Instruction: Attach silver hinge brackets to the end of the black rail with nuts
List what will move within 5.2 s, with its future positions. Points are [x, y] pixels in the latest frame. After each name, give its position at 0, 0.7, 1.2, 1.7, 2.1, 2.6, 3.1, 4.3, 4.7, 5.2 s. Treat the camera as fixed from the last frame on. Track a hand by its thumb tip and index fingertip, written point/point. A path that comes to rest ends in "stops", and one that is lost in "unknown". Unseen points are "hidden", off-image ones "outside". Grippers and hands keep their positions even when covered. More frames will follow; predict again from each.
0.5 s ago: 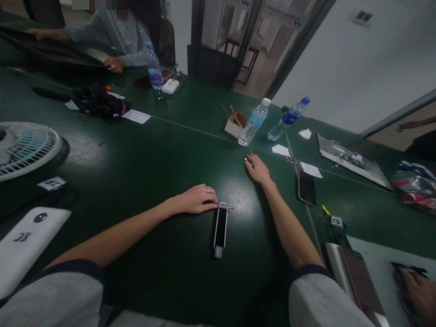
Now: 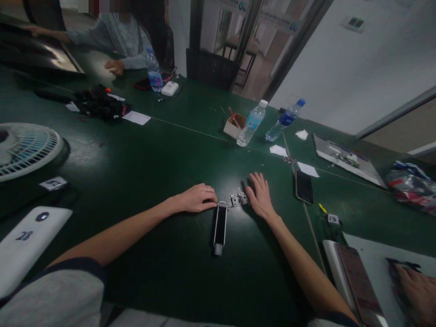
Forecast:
bunch of small silver nuts and washers: [243, 193] [247, 197] [248, 197] [245, 195] [246, 195] [246, 195] [246, 195] [250, 199] stops
right hand: [247, 188]/[249, 174] [241, 166]/[244, 158] [254, 206]/[249, 194] [248, 194]/[243, 194] [253, 197]/[253, 199] [247, 203]/[247, 205] [237, 215]/[237, 215] [259, 203]/[256, 200] [258, 205]/[257, 205] [256, 207]/[258, 210]

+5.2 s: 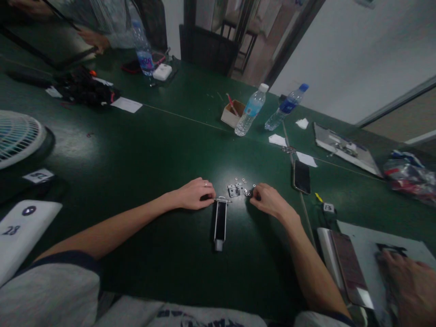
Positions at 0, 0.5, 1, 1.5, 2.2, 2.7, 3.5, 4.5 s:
right hand: [253, 198]/[256, 200] [234, 206]/[233, 207] [233, 205]/[234, 204] [230, 204]/[231, 203] [295, 177]/[306, 174] [300, 187]/[309, 182] [301, 189]/[309, 182] [283, 200]/[282, 196]

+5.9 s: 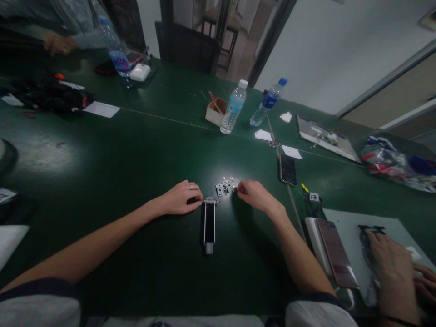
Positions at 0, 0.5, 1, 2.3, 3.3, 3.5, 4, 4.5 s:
right hand: [239, 193]/[238, 193] [241, 191]/[240, 192] [245, 185]/[241, 185] [239, 182]/[238, 181] [232, 186]/[232, 187] [226, 201]/[226, 202] [223, 200]/[219, 201] [219, 203]/[217, 201]

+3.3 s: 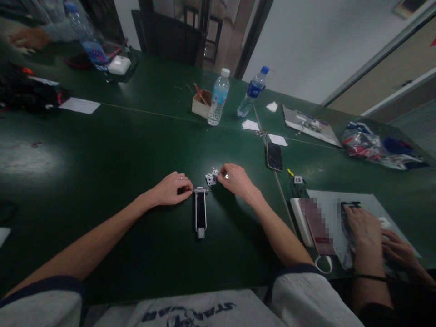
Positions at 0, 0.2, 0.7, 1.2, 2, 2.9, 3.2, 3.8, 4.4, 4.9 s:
silver hinge bracket: [216, 176] [216, 176] [216, 176] [216, 176] [216, 176] [235, 160] stops
right hand: [221, 175]/[221, 176] [215, 189]/[216, 191] [213, 188]/[209, 190] [208, 192]/[207, 190] [227, 174]/[226, 171] [238, 161]/[237, 163] [227, 168]/[226, 167] [215, 179]/[213, 179] [214, 191]/[211, 192] [210, 194]/[210, 191]

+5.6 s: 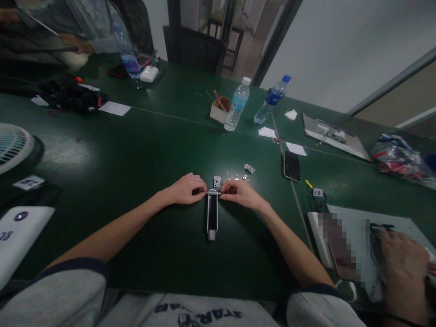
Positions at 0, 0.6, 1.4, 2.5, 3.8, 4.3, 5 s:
right hand: [221, 198]/[221, 194] [221, 197]/[221, 195] [221, 197]/[221, 195] [231, 174]/[227, 173] [222, 197]/[223, 194] stops

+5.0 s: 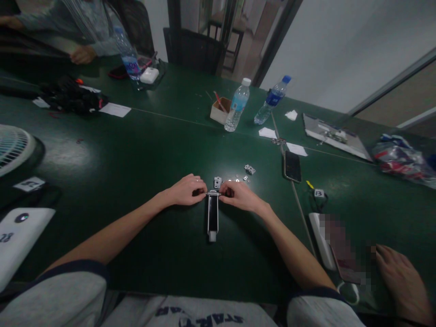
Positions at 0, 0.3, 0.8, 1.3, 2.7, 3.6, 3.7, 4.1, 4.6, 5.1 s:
left hand: [205, 195]/[203, 196] [205, 195]/[203, 197] [205, 195]/[204, 196] [206, 195]/[206, 192] [211, 197]/[215, 195] [202, 195]/[202, 193] [202, 196]/[202, 194] [201, 196]/[203, 194] stops
right hand: [221, 198]/[221, 195] [221, 198]/[221, 196] [252, 182]/[250, 181] [245, 188]/[244, 188] [213, 198]/[214, 199] [225, 190]/[223, 190] [226, 192]/[224, 193] [225, 196]/[222, 197] [230, 197]/[227, 196] [247, 176]/[244, 173]

